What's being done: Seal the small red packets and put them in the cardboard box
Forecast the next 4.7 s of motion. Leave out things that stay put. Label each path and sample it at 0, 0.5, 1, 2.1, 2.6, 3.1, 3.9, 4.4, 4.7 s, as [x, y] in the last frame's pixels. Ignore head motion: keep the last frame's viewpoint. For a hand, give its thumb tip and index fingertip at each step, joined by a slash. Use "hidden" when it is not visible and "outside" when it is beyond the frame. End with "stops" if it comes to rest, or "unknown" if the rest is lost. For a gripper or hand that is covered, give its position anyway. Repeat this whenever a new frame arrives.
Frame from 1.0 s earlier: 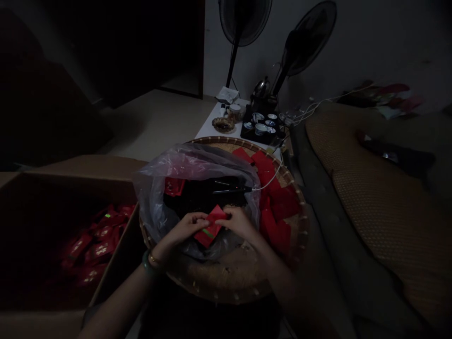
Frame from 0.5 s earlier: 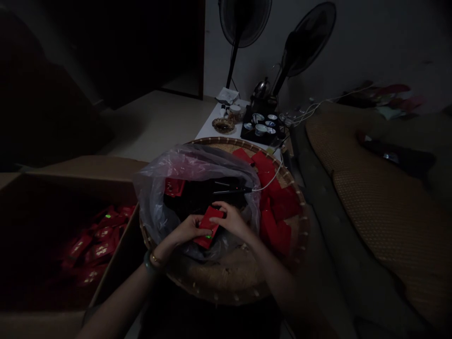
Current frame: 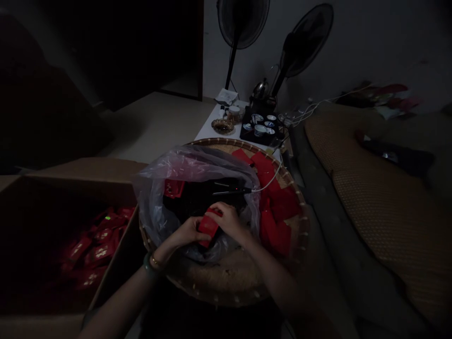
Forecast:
small red packet: [208, 227] [206, 226] [200, 228] [194, 229] [196, 228] [197, 228] stops
left hand: [211, 239]/[212, 229] [210, 231]/[207, 228] [201, 227]/[202, 218] [197, 228]/[199, 226] [200, 226]/[201, 223] stops
right hand: [208, 213]/[210, 213] [212, 229]/[208, 227] [208, 236]/[206, 237] [208, 211]/[207, 208] [223, 212]/[224, 211] [229, 211]/[228, 206] [225, 212]/[222, 209] [228, 211]/[225, 208] [212, 226]/[209, 215]

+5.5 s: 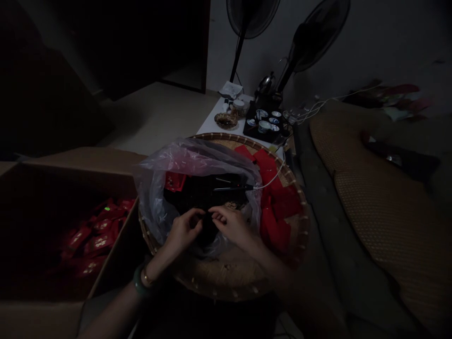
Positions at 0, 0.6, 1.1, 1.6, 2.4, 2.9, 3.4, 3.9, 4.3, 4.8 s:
small red packet: [202, 224] [199, 224] [198, 224] [202, 225] [211, 223] [215, 215] [215, 217] [212, 211] [214, 208] [224, 207]
left hand: [201, 222]/[205, 214] [201, 222]/[204, 215] [200, 223]/[203, 216] [204, 224]/[207, 213] [220, 226]/[218, 223] [225, 214]/[223, 211] [224, 216]/[222, 214] [221, 211]/[219, 207] [224, 208]/[220, 204] [234, 206]/[229, 203]
right hand: [216, 220]/[206, 212] [219, 220]/[213, 212] [225, 218]/[222, 216] [212, 229]/[211, 229] [217, 215]/[224, 222] [221, 205]/[222, 199] [216, 204]/[216, 203] [228, 193]/[225, 177] [233, 198]/[228, 184] [230, 197]/[227, 189]

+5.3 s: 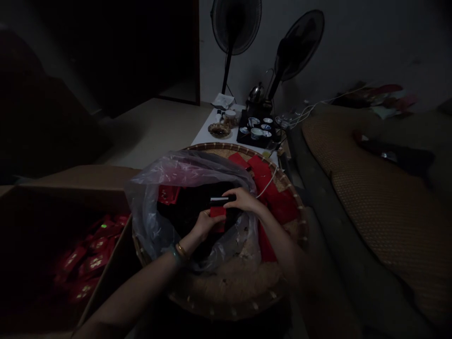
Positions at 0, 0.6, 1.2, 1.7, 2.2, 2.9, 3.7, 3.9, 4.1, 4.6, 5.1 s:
small red packet: [218, 218] [218, 219] [219, 221] [218, 223] [212, 228] hidden hidden hidden hidden hidden hidden
small red packet: hidden hidden hidden hidden hidden hidden hidden hidden hidden [206, 207] [212, 233]
left hand: [228, 216]/[223, 213] [227, 216]/[223, 213] [229, 221]/[225, 218] [225, 229]/[223, 223] [211, 213]/[213, 215] [197, 210]/[202, 208] [196, 215]/[196, 207] [195, 214]/[195, 207] [187, 204]/[193, 201] [200, 216]/[201, 210] [214, 234]/[215, 235]
right hand: [224, 207]/[221, 197] [224, 207]/[222, 200] [213, 204]/[214, 204] [219, 209]/[219, 210] [215, 214]/[216, 215] [164, 206]/[161, 195] [183, 184]/[184, 176] [185, 181]/[184, 177] [200, 194]/[200, 195] [212, 225]/[214, 227] [220, 225]/[212, 213]

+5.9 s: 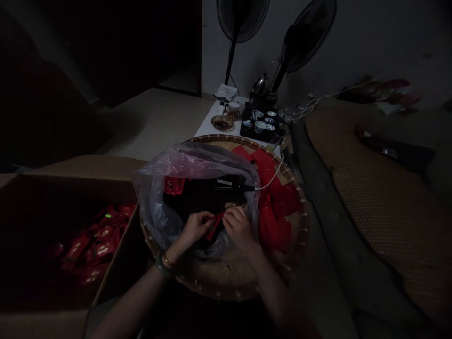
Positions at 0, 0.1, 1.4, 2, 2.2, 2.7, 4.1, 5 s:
small red packet: [214, 226] [214, 226] [215, 218] [210, 226] [212, 228] [211, 228] [200, 221] [198, 221]
left hand: [215, 221]/[217, 220] [216, 222]/[217, 224] [205, 210]/[209, 209] [209, 230]/[212, 207] [211, 236]/[219, 216] [206, 232]/[214, 214] [197, 219]/[202, 217] [195, 220]/[203, 216]
right hand: [224, 217]/[219, 220] [222, 218]/[218, 221] [228, 209]/[220, 215] [215, 220]/[207, 223] [211, 218]/[201, 220] [220, 211]/[204, 218] [213, 221]/[207, 208] [229, 205]/[221, 205]

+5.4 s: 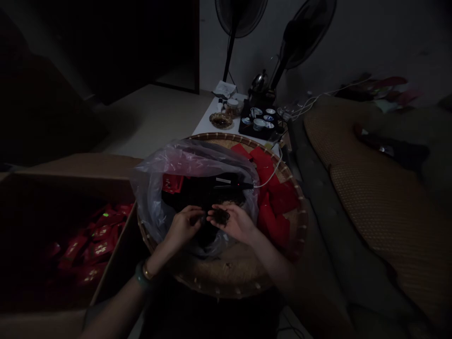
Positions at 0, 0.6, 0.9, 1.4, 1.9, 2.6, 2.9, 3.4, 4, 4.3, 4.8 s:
small red packet: [200, 220] [203, 217] [203, 217] [205, 215] [207, 215] [201, 217] [194, 214] [192, 215] [200, 215] stops
left hand: [200, 219]/[206, 214] [204, 217]/[210, 204] [204, 216]/[209, 201] [205, 216]/[210, 199] [208, 218]/[211, 198] [205, 216]/[203, 198] [198, 215]/[193, 194] [195, 212]/[196, 203] [202, 214]/[208, 210] stops
right hand: [224, 207]/[216, 207] [214, 222]/[208, 210] [215, 222]/[207, 217] [216, 219]/[209, 214] [217, 217]/[210, 208] [212, 224]/[206, 224] [221, 215]/[217, 213] [219, 222]/[216, 218] [215, 218]/[215, 212] [211, 220]/[206, 209] [211, 216]/[207, 212]

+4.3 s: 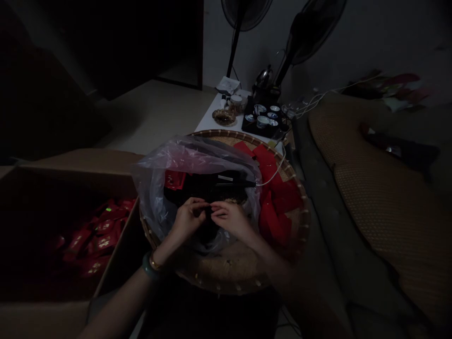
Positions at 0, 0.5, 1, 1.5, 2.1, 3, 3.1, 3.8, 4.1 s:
small red packet: [203, 212] [205, 212] [206, 213] [206, 213] [210, 214] [217, 217] [216, 220] [219, 225] [217, 224]
left hand: [203, 212]/[210, 206] [203, 212]/[208, 204] [206, 214]/[209, 205] [206, 213]/[209, 204] [212, 227]/[214, 210] [218, 234]/[219, 224] [218, 234]/[219, 224] [219, 237]/[222, 222] [216, 233]/[222, 212]
right hand: [212, 217]/[208, 207] [213, 213]/[209, 209] [214, 213]/[211, 212] [213, 217]/[210, 218] [218, 213]/[218, 219] [218, 218]/[220, 214] [217, 218]/[220, 217] [227, 218]/[228, 227] [229, 218]/[220, 227]

